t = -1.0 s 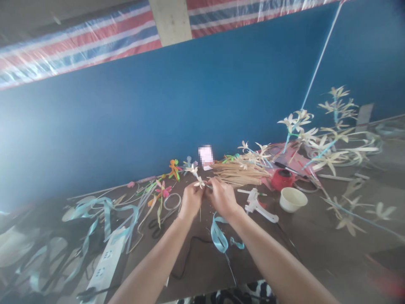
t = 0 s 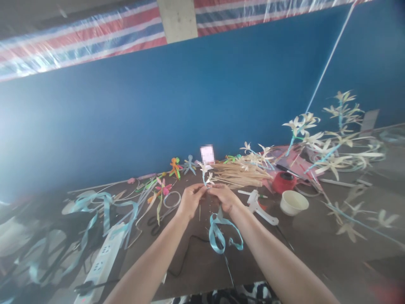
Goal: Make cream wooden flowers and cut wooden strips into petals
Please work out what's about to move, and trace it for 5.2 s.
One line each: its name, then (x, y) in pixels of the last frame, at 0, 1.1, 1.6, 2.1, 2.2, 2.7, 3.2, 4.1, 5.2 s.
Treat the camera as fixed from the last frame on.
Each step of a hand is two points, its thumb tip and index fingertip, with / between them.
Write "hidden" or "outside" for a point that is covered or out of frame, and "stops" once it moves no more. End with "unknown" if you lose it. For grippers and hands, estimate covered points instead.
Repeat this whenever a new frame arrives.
cream flower sprig on wire stem: (206, 177) (201, 171) (187, 161) (99, 134) (113, 140) (184, 166) (201, 175) (201, 177) (204, 181)
light blue ribbon: (220, 230) (219, 227) (229, 217) (198, 181) (199, 177) (179, 207) (187, 213) (189, 216) (189, 218)
left hand: (207, 188)/(209, 185) (203, 179)/(204, 182) (186, 166)/(187, 168) (100, 145)/(102, 145) unknown
right hand: (208, 191)/(209, 193) (210, 188)/(208, 187) (223, 189)/(219, 188) (243, 192)/(240, 190) (241, 189)/(238, 189) (182, 193)/(179, 185) (202, 180)/(203, 178) (200, 182)/(201, 181) (206, 179)/(206, 180)

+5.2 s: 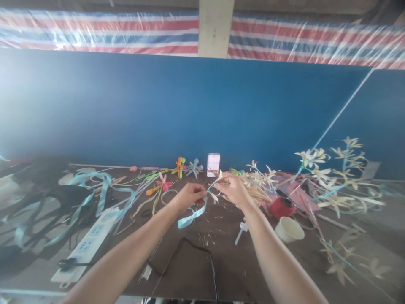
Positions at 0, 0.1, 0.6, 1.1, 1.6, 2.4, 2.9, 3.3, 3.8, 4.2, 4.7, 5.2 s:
cream flower sprig on wire stem: (213, 185) (214, 185) (213, 187) (210, 183) (206, 190) (203, 188) (197, 190) (191, 191) (190, 191) (188, 192) (186, 192) (141, 170)
light blue ribbon: (192, 217) (192, 217) (191, 216) (192, 216) (196, 226) (198, 233) (196, 234) (194, 235) (192, 235) (194, 236) (194, 234) (190, 202)
left hand: (209, 193)/(207, 196) (209, 193)/(207, 196) (208, 194)/(207, 198) (206, 188)/(206, 190) (204, 194)/(206, 195) (203, 201)/(204, 198) (200, 205)/(201, 200) (194, 200)/(196, 200) (192, 200)/(193, 200) (190, 201)/(191, 202) (187, 203)/(188, 203) (146, 179)/(145, 178)
right hand: (216, 183)/(216, 185) (217, 184)/(216, 186) (218, 185)/(217, 189) (229, 185)/(227, 181) (205, 200)/(206, 200) (203, 199)/(204, 201) (199, 200)/(200, 203) (194, 201)/(196, 206) (192, 202)/(193, 206) (192, 204)/(193, 207) (190, 206)/(191, 209) (200, 202)/(201, 206)

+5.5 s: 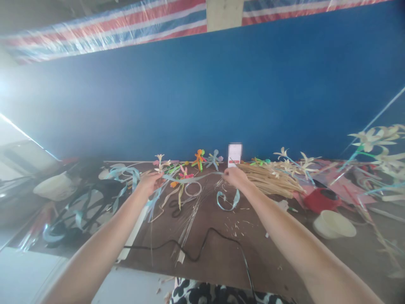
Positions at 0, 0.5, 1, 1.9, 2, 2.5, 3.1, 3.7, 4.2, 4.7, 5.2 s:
cream flower sprig on wire stem: (160, 166) (161, 172) (168, 173) (182, 171) stops
light blue ribbon: (225, 194) (200, 185) stops
left hand: (164, 174)/(162, 173) (163, 175)/(164, 175) (173, 178)/(171, 179) (172, 190)/(170, 188) (171, 195)/(170, 191) (158, 183)/(153, 185) (242, 210)/(241, 217) (246, 221)/(245, 222) (248, 222)/(246, 223) (249, 228)/(248, 224) (247, 216)/(244, 218)
right hand: (224, 176)/(225, 177) (210, 176)/(207, 167) (222, 220)/(216, 216) (250, 241)/(245, 241) (249, 243)/(244, 241) (257, 243)/(250, 243) (250, 217)/(245, 211) (247, 201)/(247, 208) (250, 197)/(249, 204) (252, 193)/(251, 197) (246, 203)/(244, 204)

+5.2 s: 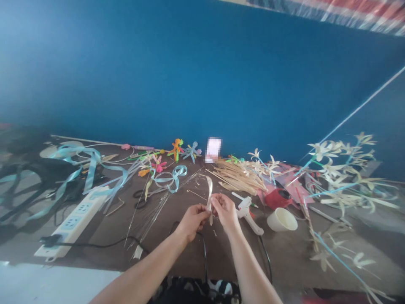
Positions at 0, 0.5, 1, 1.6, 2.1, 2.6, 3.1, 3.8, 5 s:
curved cream wooden strip: (210, 196) (215, 196) (182, 181) (184, 191) (185, 203) (196, 189) stops
thin wooden sliver: (197, 194) (197, 194) (197, 194) (197, 194) (198, 196) (213, 191) (213, 195) (216, 201) (209, 210)
left hand: (212, 212)/(209, 214) (210, 219)/(210, 221) (187, 199)/(185, 199) (186, 206)/(185, 212) (188, 217)/(188, 222) (198, 204)/(197, 204) (199, 197)/(200, 187) (207, 209)/(205, 210) (204, 214)/(207, 212)
right hand: (213, 199)/(211, 200) (212, 205)/(211, 208) (227, 201)/(223, 204) (205, 226)/(203, 228) (210, 199)/(207, 198) (221, 201)/(219, 196) (223, 205)/(219, 202) (224, 199)/(221, 201) (211, 209)/(208, 212)

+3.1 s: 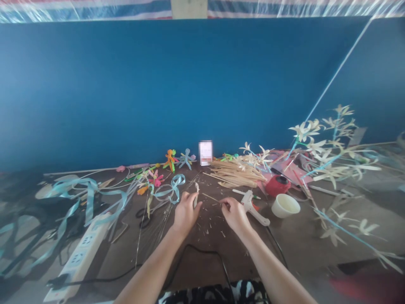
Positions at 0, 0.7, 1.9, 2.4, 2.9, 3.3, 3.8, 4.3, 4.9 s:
thin wooden sliver: (212, 198) (214, 204) (210, 213) (210, 215) (210, 215) (210, 215) (210, 216) (211, 217) (210, 220)
left hand: (200, 203)/(199, 193) (208, 213)/(208, 215) (208, 219)/(210, 216) (210, 219)/(209, 221) (209, 217)/(208, 216) (207, 216)/(207, 218) (207, 217)/(208, 218) (207, 219)/(207, 222) (210, 222)/(212, 219)
right hand: (225, 205)/(220, 203) (223, 199)/(221, 202) (212, 212)/(210, 216) (213, 212)/(212, 217) (212, 214)/(211, 223) (214, 217)/(212, 219) (214, 218)/(209, 216) (216, 217)/(214, 220) (216, 221)/(214, 226)

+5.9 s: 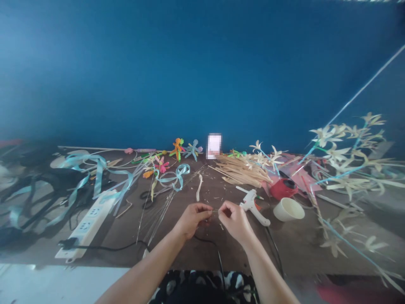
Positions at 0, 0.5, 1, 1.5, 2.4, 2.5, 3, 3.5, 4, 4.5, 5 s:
thin wooden sliver: (215, 211) (215, 212) (210, 209) (211, 210) (212, 210) (212, 211) (213, 206) (213, 204) (211, 204) (210, 209) (210, 212)
left hand: (212, 213)/(213, 210) (212, 215)/(210, 216) (210, 210)/(211, 214) (211, 214)/(212, 212) (211, 211)/(213, 218) (212, 211)/(211, 217) (212, 209)/(215, 208) (212, 205)/(213, 204) (211, 207)/(213, 205) (210, 211)/(215, 211) (210, 215)/(210, 220)
right hand: (223, 212)/(222, 217) (223, 213)/(223, 217) (219, 211)/(215, 212) (219, 213)/(216, 213) (218, 211)/(216, 214) (218, 211)/(216, 215) (221, 206)/(219, 209) (219, 205)/(216, 208) (217, 207)/(214, 209) (217, 209)/(215, 213) (218, 213)/(215, 214)

